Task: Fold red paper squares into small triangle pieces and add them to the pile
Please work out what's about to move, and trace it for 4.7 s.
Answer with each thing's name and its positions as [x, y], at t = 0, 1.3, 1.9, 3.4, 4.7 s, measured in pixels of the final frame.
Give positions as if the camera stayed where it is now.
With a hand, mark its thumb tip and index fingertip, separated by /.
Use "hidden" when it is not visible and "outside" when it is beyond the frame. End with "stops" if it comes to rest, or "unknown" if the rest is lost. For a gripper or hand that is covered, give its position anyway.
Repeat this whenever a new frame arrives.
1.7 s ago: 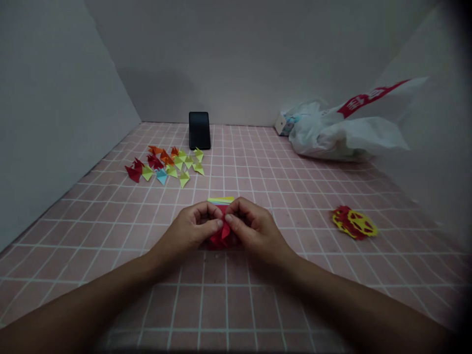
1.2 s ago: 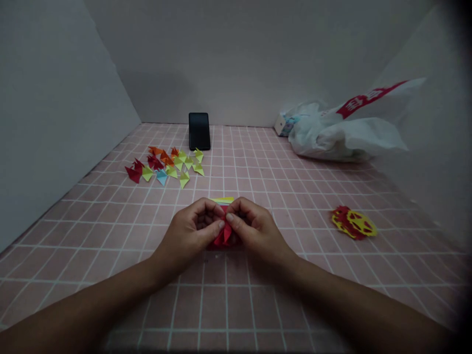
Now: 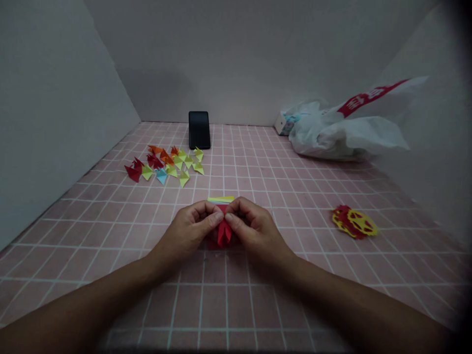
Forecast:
red folded origami paper: [223, 229] [224, 233] [225, 216] [220, 227] [220, 226]
left hand: [225, 214]/[221, 221] [227, 223]/[223, 228] [233, 231]/[224, 207] [217, 214]/[214, 204] [221, 214]/[220, 220]
right hand: [225, 215]/[227, 221] [223, 212]/[228, 222] [239, 205]/[240, 216] [217, 217]/[225, 226] [221, 216]/[225, 217]

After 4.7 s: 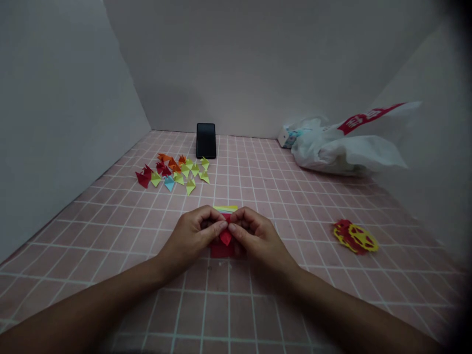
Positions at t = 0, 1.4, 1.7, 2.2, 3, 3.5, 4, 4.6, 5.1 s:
red folded origami paper: [226, 235] [230, 230] [231, 226] [228, 219] [229, 220] [229, 230] stops
left hand: [227, 223]/[226, 229] [229, 226]/[227, 223] [231, 228]/[230, 216] [227, 224]/[223, 220] [224, 222]/[223, 219] [230, 225]/[223, 221] [236, 231]/[233, 240] [234, 226]/[231, 239] [236, 231]/[230, 241]
right hand: [227, 225]/[231, 227] [235, 222]/[238, 232] [233, 219]/[239, 226] [232, 219]/[236, 207] [237, 225]/[231, 231] [231, 217]/[234, 220] [232, 218]/[237, 226] [231, 220]/[238, 234] [232, 219]/[236, 236]

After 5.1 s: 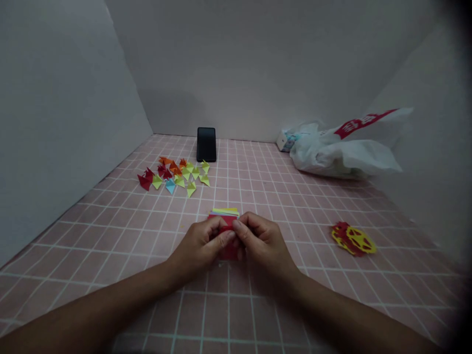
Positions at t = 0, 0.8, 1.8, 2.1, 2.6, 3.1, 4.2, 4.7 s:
red folded origami paper: [230, 233] [232, 228] [226, 225] [224, 226] [227, 225] [230, 227] [226, 228] [226, 226]
left hand: [235, 232]/[230, 242] [228, 221]/[220, 241] [228, 230]/[232, 219] [230, 231]/[231, 220] [224, 217]/[221, 222] [230, 225]/[225, 235] [231, 226]/[227, 222] [230, 227]/[228, 222]
right hand: [232, 220]/[236, 237] [235, 214]/[244, 229] [231, 217]/[236, 230] [228, 221]/[235, 233] [230, 221]/[237, 232] [232, 220]/[239, 232] [228, 231]/[229, 226] [229, 230]/[228, 226]

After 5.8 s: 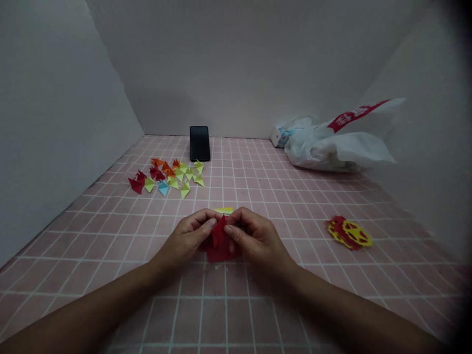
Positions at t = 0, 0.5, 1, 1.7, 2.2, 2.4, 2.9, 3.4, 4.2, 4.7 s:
red folded origami paper: [220, 232] [222, 233] [223, 232] [223, 230] [223, 230] [224, 233] [220, 241] stops
left hand: [221, 220]/[223, 223] [225, 225]/[225, 223] [226, 228]/[222, 229] [227, 229]/[218, 229] [225, 231]/[219, 233] [226, 238]/[223, 238] [223, 227]/[221, 230] [225, 232]/[223, 236] [226, 227]/[221, 231] [221, 224]/[218, 227]

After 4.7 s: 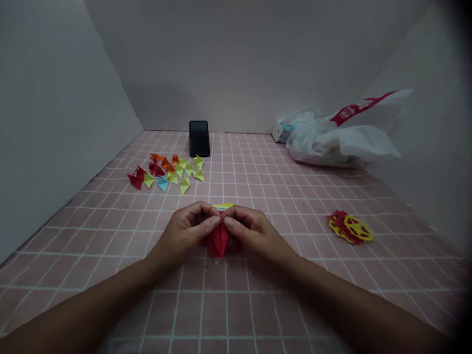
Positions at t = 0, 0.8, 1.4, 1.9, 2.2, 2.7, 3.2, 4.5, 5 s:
red folded origami paper: [221, 237] [221, 238] [219, 235] [223, 223] [225, 231] [223, 225] [223, 225] [222, 215] [223, 219]
left hand: [221, 219]/[218, 222] [222, 220]/[220, 224] [220, 220]/[217, 225] [225, 222]/[220, 227] [227, 229]/[224, 228] [225, 226]/[220, 216] [217, 219]/[218, 212] [215, 216]/[220, 210] [221, 223]/[223, 220]
right hand: [222, 221]/[222, 229] [223, 223]/[224, 233] [221, 233]/[223, 242] [224, 219]/[231, 226] [223, 217]/[231, 222] [223, 219]/[227, 218] [225, 213]/[230, 222] [227, 211]/[234, 223] [225, 213]/[230, 227]

